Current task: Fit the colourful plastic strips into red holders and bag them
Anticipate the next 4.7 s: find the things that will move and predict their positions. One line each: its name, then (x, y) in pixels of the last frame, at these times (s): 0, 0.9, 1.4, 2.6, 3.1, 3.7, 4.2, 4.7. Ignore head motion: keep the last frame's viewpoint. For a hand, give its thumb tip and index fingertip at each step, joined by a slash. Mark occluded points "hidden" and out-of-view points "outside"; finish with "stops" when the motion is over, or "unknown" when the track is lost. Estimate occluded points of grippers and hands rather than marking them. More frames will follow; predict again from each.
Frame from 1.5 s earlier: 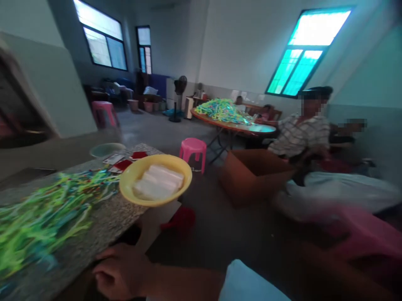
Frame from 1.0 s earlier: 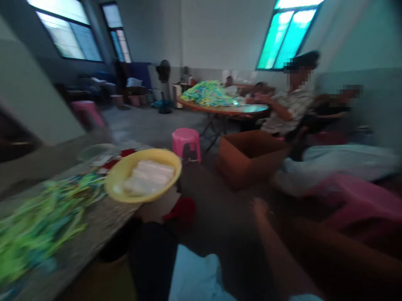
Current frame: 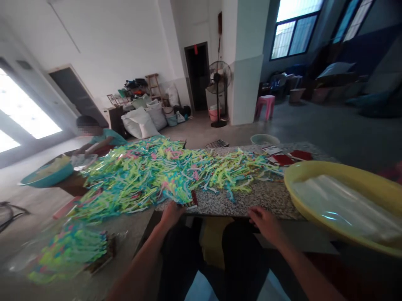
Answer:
right hand: (249, 210)/(247, 212) (237, 193)/(236, 191) (219, 189)/(219, 187) (224, 168)/(223, 168) (230, 176)/(231, 178) (232, 166)/(230, 166) (235, 170)/(233, 169) unknown

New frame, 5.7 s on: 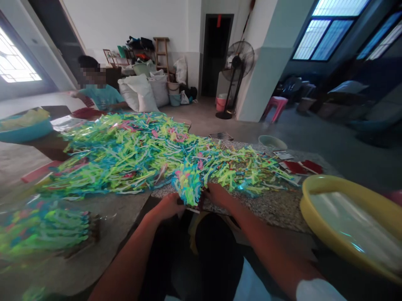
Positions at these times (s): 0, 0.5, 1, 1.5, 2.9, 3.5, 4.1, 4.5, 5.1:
blue plastic strip: hidden hidden hidden hidden hidden hidden (246, 181) (238, 185) (213, 182)
right hand: (204, 192)/(204, 191) (218, 180)/(213, 177) (243, 170)/(240, 169) (208, 190)/(209, 197) (225, 177)/(223, 180) (253, 171)/(249, 171) (256, 181)/(254, 181) (223, 191)/(221, 193) (206, 193)/(206, 193)

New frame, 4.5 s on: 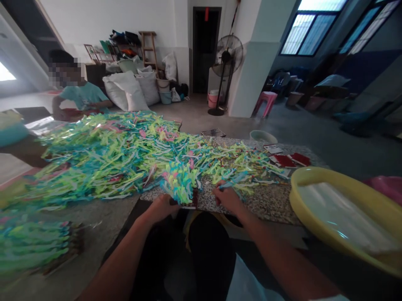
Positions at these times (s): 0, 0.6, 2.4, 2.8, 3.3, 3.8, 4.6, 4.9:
blue plastic strip: (229, 182) (203, 180) hidden hidden hidden hidden hidden hidden
yellow-green plastic strip: hidden hidden hidden (217, 152) (204, 174) (209, 176) (207, 181) (206, 182)
right hand: (213, 190)/(212, 191) (197, 192)/(197, 192) (216, 168)/(212, 166) (214, 155)/(215, 156) (207, 178)/(211, 177) (211, 192)/(213, 196) unknown

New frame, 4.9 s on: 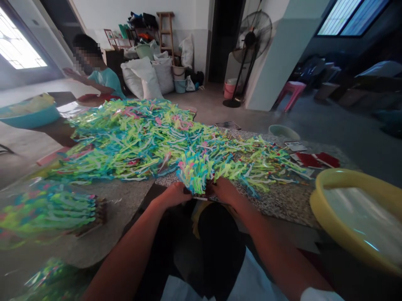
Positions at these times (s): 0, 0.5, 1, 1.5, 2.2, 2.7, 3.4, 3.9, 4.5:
green plastic strip: hidden hidden hidden hidden hidden (241, 163) (221, 177) (214, 174) hidden
right hand: (211, 185)/(210, 185) (210, 188)/(211, 184) (209, 188)/(210, 186) (208, 189)/(208, 188) (248, 165)/(246, 165) (249, 164)/(249, 163) (209, 185)/(211, 186) (208, 187)/(212, 187) (238, 162)/(237, 165)

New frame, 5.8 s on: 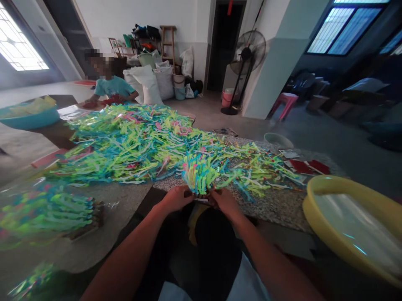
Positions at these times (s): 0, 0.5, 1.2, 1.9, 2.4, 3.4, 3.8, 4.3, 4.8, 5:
green plastic strip: (225, 181) (214, 179) (213, 181) hidden hidden hidden hidden hidden hidden hidden
pale green plastic strip: hidden hidden hidden hidden hidden hidden (246, 169) (220, 176) (216, 182) (214, 183)
right hand: (210, 190)/(211, 197) (209, 191)/(210, 191) (208, 194)/(210, 195) (210, 193)/(209, 193) (208, 193)/(208, 193) (236, 171)/(233, 168) (240, 172)/(236, 171) (212, 192)/(210, 192) (209, 196)/(209, 196) (208, 196)/(209, 196)

